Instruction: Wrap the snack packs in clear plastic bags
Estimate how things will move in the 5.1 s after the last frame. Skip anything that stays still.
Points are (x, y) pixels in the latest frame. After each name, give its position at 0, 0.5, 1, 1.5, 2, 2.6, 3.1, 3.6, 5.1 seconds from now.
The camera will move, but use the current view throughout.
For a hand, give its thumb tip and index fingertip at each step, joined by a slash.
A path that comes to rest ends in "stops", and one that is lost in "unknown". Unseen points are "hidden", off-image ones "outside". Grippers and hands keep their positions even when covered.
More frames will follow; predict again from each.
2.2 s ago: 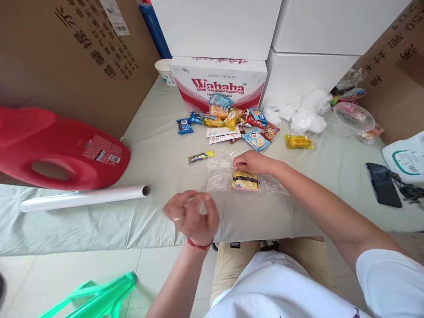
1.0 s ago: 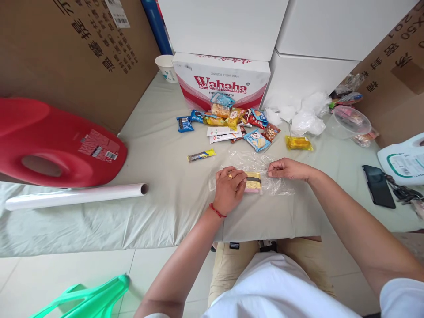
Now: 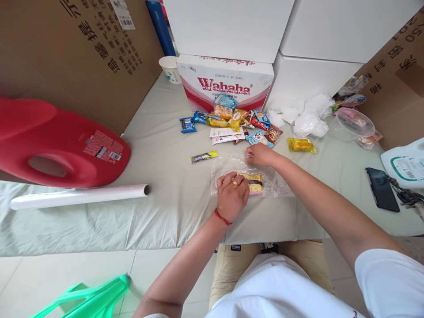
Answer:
yellow snack pack with dark stripe: (250, 184) (247, 187) (248, 186) (250, 187) (249, 186) (253, 185) (255, 185) (263, 182) (370, 144)
clear plastic wrap sheet: (252, 177) (251, 184) (250, 185) (252, 187) (255, 186) (258, 189) (260, 188) (264, 182) (370, 144)
right hand: (246, 163)/(248, 161) (251, 184)/(241, 179) (257, 193)/(238, 189) (254, 205)/(243, 198) (252, 205)/(241, 196) (270, 198)/(258, 195) (269, 190)/(268, 192) (276, 189)/(263, 185) (371, 147)/(367, 140)

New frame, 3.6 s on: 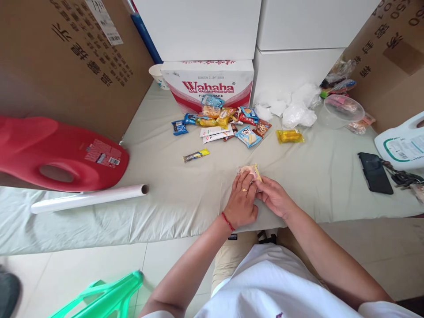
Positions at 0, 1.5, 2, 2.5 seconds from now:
yellow snack pack with dark stripe: (250, 174) (362, 129) (357, 120) hidden
clear plastic wrap sheet: (250, 174) (362, 129) (357, 120) hidden
left hand: (253, 204)/(260, 184) (263, 172)/(270, 173) stops
right hand: (260, 178)/(250, 177) (364, 131)/(359, 124) (351, 121)/(355, 114) (363, 116)/(362, 112)

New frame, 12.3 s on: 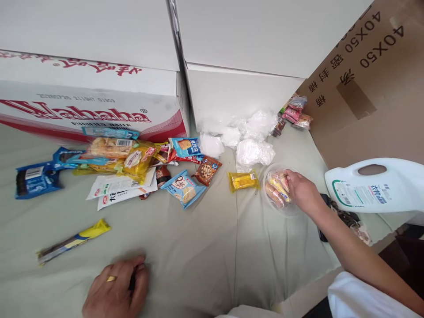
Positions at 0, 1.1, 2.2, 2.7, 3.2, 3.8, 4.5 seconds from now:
clear round plastic bowl: (282, 190) (284, 189) (284, 189) (284, 189) (284, 189) (284, 189) (286, 180)
brown cocoa snack pack: (278, 127) hidden (280, 192) (280, 192) (280, 192) (280, 192) (282, 181)
wrapped orange snack pack: (303, 121) (303, 121) (303, 121) hidden hidden (289, 176) (298, 166)

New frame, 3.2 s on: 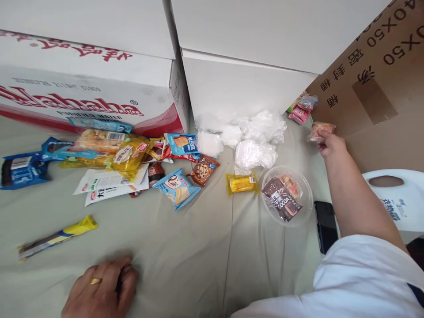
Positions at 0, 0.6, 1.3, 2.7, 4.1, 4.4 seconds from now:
clear round plastic bowl: (286, 196) (286, 196) (288, 186) (314, 127) stops
brown cocoa snack pack: (282, 199) (282, 199) (283, 187) (314, 125) stops
wrapped orange snack pack: hidden (292, 183) (302, 173) (328, 120) stops
clear plastic bag: hidden hidden hidden (270, 126) (191, 242) (171, 251)
left hand: (130, 267)/(131, 266) (128, 268)/(131, 267) (128, 268)/(132, 267) (102, 277)/(114, 268) (153, 271)/(162, 234) (165, 269)/(174, 244)

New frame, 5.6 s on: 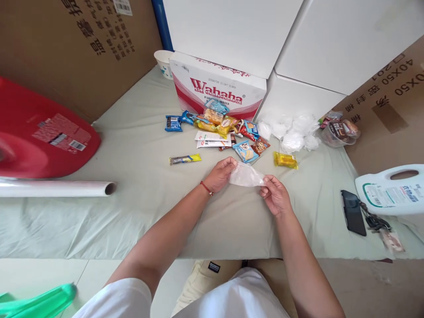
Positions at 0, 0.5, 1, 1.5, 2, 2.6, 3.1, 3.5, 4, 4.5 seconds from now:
clear plastic bag: (246, 176) (258, 171) (250, 175) (253, 183) (261, 185) (248, 183) (258, 182) (255, 188) (255, 192) (251, 193)
left hand: (240, 163)/(234, 168) (240, 160)/(236, 164) (243, 166)/(238, 170) (247, 172)/(239, 173) (247, 175)/(244, 167) (247, 166)/(241, 174) (234, 155)/(232, 162) (231, 157)/(229, 160) (232, 160)/(230, 159) (240, 181)/(244, 183)
right hand: (265, 178)/(265, 179) (271, 180)/(271, 182) (253, 188)/(254, 190) (265, 178)/(266, 179) (278, 178)/(278, 181) (251, 177)/(256, 170) (290, 189)/(289, 192) (283, 211)/(281, 213) (289, 199)/(285, 202) (254, 225)/(250, 227)

